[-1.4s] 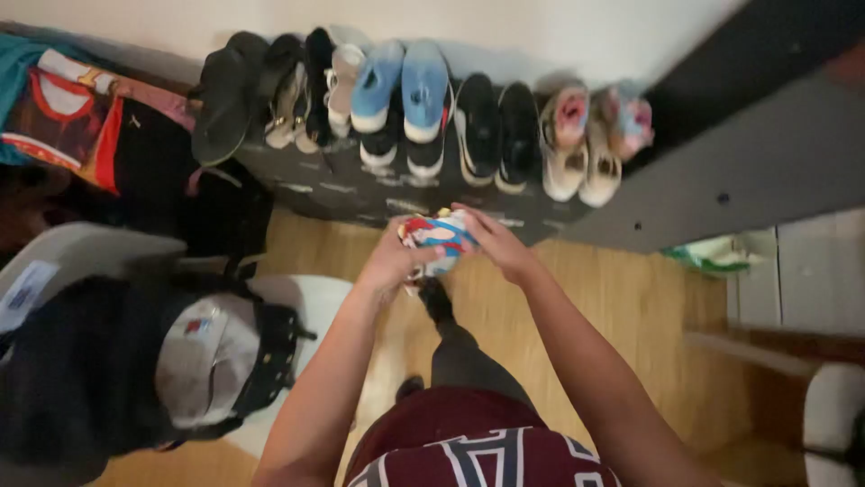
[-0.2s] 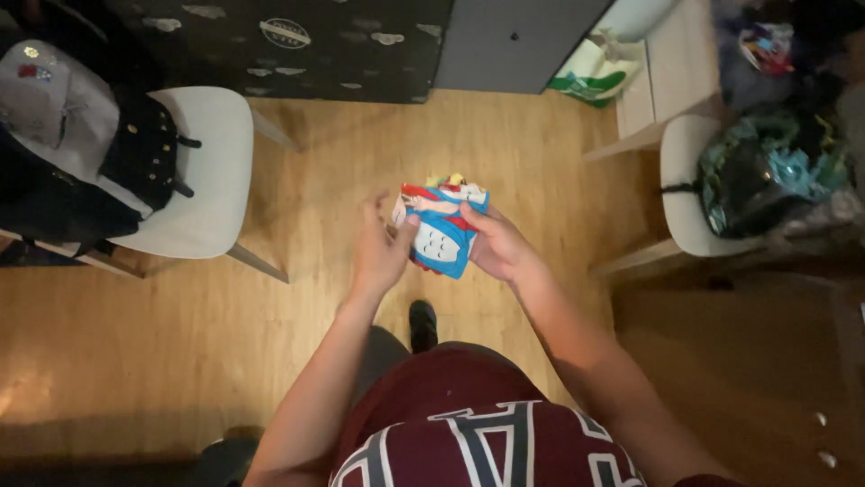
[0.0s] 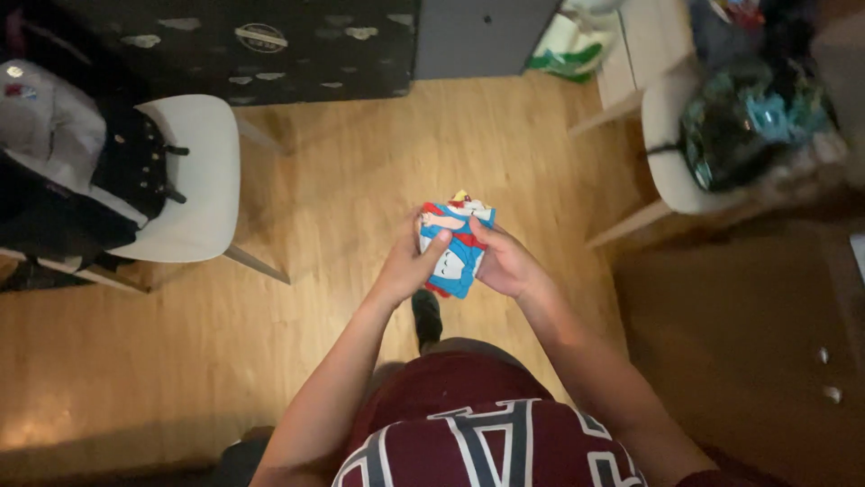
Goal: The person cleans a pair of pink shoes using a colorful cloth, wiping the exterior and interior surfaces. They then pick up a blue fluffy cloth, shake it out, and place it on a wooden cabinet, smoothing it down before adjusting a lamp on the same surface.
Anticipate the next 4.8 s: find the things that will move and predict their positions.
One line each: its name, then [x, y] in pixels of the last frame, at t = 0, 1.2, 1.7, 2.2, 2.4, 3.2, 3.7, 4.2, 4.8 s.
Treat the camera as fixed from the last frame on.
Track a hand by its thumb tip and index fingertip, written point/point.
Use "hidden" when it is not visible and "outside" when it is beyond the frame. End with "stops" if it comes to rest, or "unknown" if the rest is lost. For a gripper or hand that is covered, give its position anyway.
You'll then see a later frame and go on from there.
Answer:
colorful patterned cloth: [454, 246] [542, 420] outside outside outside outside outside [805, 445] [785, 424]
pink sneaker: hidden outside outside outside outside outside outside [792, 439] [714, 417]
left hand: [457, 232]/[430, 207] [500, 391]/[498, 368] outside outside outside outside outside/[785, 486] [807, 430]/[799, 430] [782, 417]/[776, 414]
right hand: [471, 217]/[455, 215] [584, 423]/[573, 396] outside outside outside outside outside [798, 445]/[821, 462] [732, 446]/[739, 444]

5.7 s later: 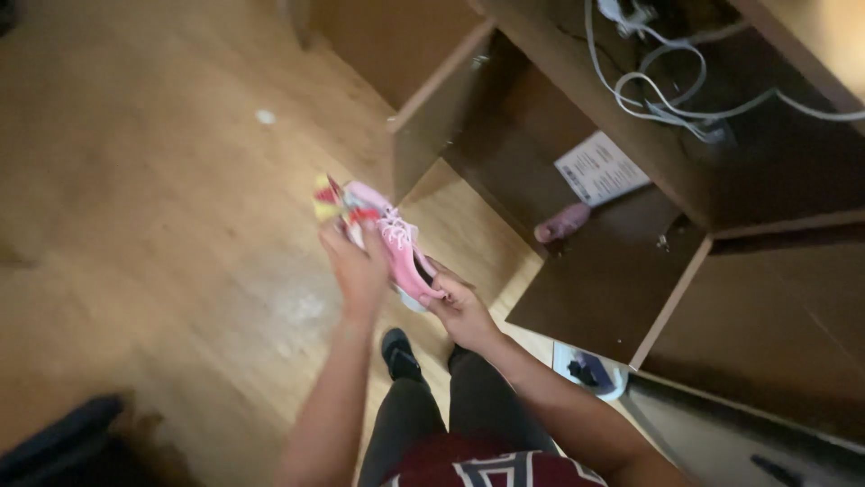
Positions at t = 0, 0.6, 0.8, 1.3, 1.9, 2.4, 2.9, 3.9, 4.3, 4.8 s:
colorful patterned cloth: [345, 211] [305, 290] [171, 331] outside [99, 445] outside [250, 347] [288, 360] [257, 357] [273, 368]
pink sneaker: [397, 246] [273, 230] [250, 280] [218, 383] [228, 385] [231, 354] [214, 303] [224, 262] [254, 251] [234, 269]
left hand: [372, 222]/[342, 218] [311, 332]/[307, 312] [217, 344]/[179, 334] outside [136, 425]/[74, 450] outside [277, 360]/[252, 356] [305, 379]/[278, 382] [276, 367]/[276, 362] [261, 386]/[284, 372]
right hand: [418, 301]/[435, 304] [329, 280]/[319, 261] [275, 320]/[287, 302] [250, 402]/[253, 382] [228, 416]/[201, 339] [234, 330]/[243, 366] [252, 290]/[257, 302] [234, 231]/[229, 309] [277, 226]/[264, 275] [265, 242]/[260, 281]

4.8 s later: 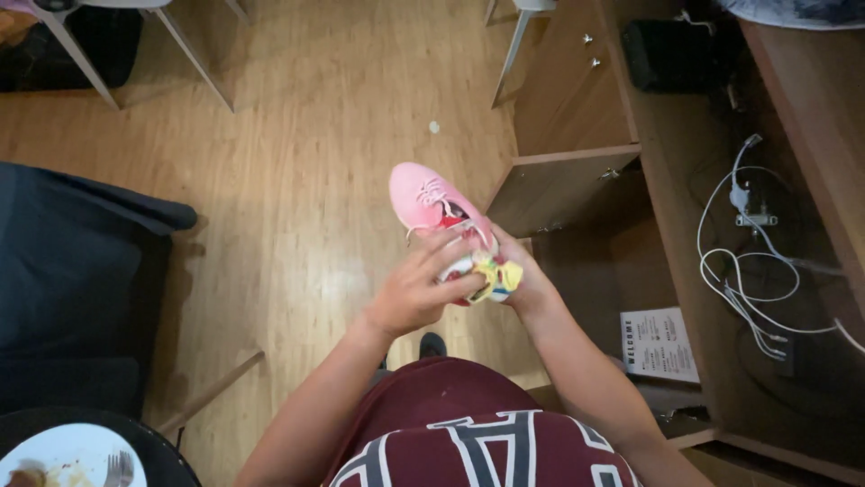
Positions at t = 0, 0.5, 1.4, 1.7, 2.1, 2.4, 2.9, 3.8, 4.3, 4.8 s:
colorful patterned cloth: [481, 273] [416, 200] [430, 225] [373, 201] [391, 230] [346, 240] [211, 238] [294, 226] [276, 199] [216, 131]
pink sneaker: [435, 210] [442, 221] [439, 263] [428, 253] [419, 261] [390, 284] [321, 259] [299, 145] [276, 175] [334, 176]
left hand: [464, 277]/[485, 281] [419, 227]/[414, 215] [442, 247]/[423, 218] [380, 204]/[364, 201] [386, 241]/[384, 219] [342, 245]/[341, 230] [226, 245]/[200, 244] [297, 243]/[299, 231] [299, 222]/[291, 202] [233, 147]/[219, 137]
right hand: [491, 208]/[464, 228] [499, 201]/[458, 209] [446, 286]/[461, 228] [448, 289]/[454, 236] [448, 291]/[438, 248] [443, 300]/[434, 263] [379, 252]/[368, 247] [321, 165]/[305, 164] [307, 163]/[270, 188] [355, 181]/[344, 190]

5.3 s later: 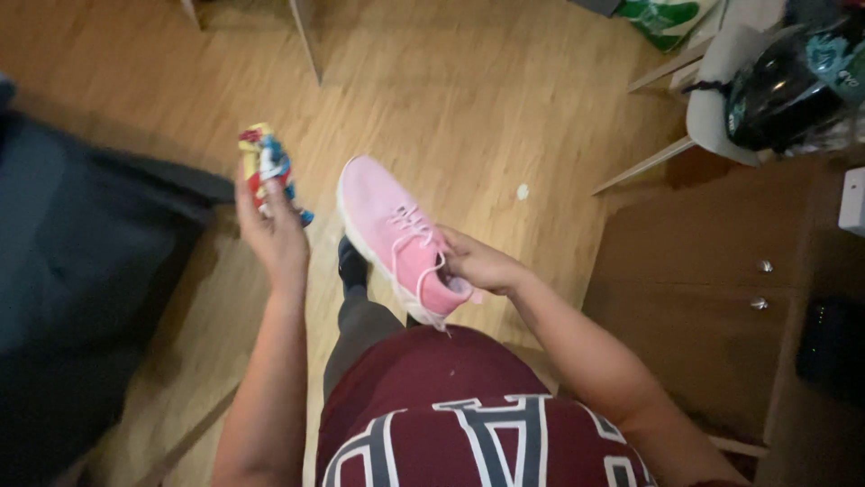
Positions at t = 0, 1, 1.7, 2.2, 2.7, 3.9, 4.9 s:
colorful patterned cloth: [268, 168] [430, 102] [472, 15] outside outside outside outside
pink sneaker: [400, 241] [450, 118] [519, 24] outside outside outside outside
left hand: [268, 180]/[242, 157] [418, 110]/[419, 104] [469, 41]/[463, 13] outside outside outside outside
right hand: [444, 270]/[418, 236] [478, 151]/[465, 132] [540, 67]/[538, 37] outside outside outside outside

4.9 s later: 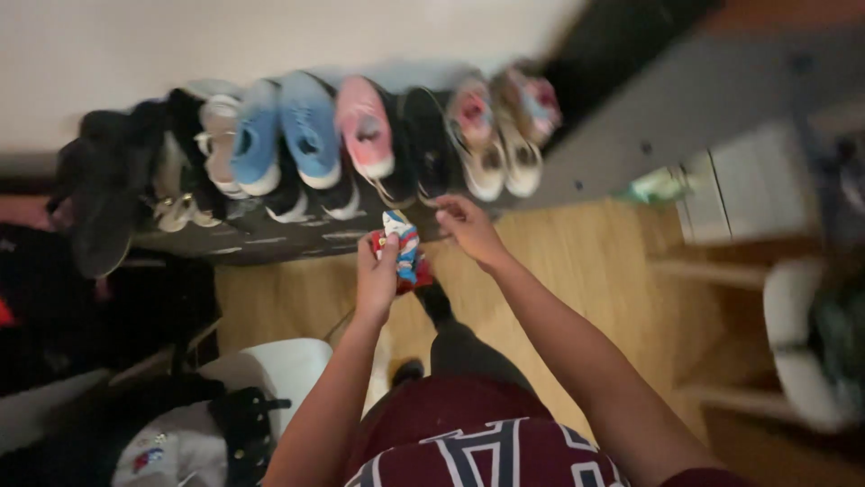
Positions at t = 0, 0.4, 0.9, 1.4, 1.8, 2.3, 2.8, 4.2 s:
colorful patterned cloth: [401, 252] [462, 321] [607, 424] [646, 476] outside outside outside outside
left hand: [396, 231]/[388, 230] [438, 293]/[446, 291] [604, 417]/[580, 366] [622, 452]/[615, 429] outside/[605, 450] outside outside outside
right hand: [440, 214]/[439, 203] [512, 315]/[510, 301] [665, 448]/[658, 423] outside/[706, 481] outside/[704, 480] outside outside outside

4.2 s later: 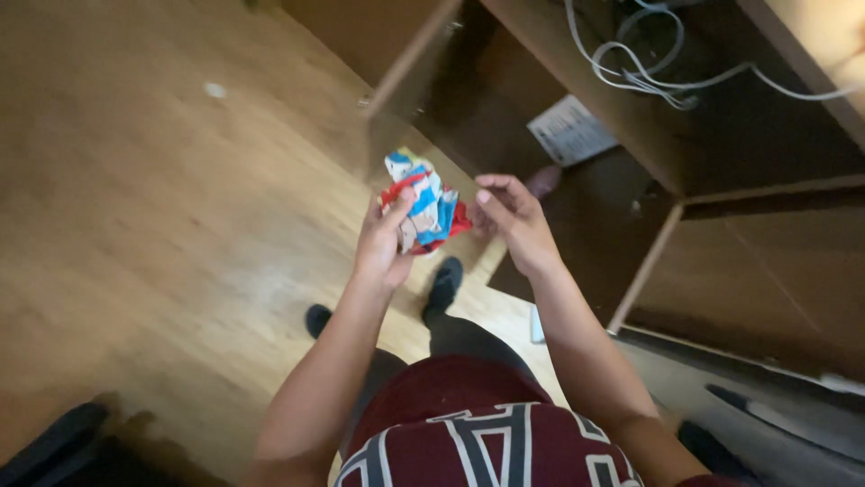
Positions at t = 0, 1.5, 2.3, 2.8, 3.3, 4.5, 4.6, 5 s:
colorful patterned cloth: [424, 204] [489, 122] [471, 100] [451, 91] [410, 132] [325, 194] [255, 193] [268, 215]
pink sneaker: [543, 181] [548, 128] [506, 144] [460, 166] [390, 153] [359, 209] [345, 215] [339, 230]
left hand: [411, 185]/[402, 190] [494, 107]/[483, 112] [476, 102]/[468, 92] [443, 119]/[449, 90] [405, 163]/[409, 137] [318, 214]/[319, 194] [247, 211]/[258, 199] [286, 218]/[264, 220]
right hand: [479, 197]/[479, 183] [511, 145]/[531, 140] [503, 149]/[509, 143] [467, 185]/[482, 186] [417, 191]/[433, 186] [397, 221]/[409, 208] [396, 222]/[409, 209] [378, 232]/[388, 225]

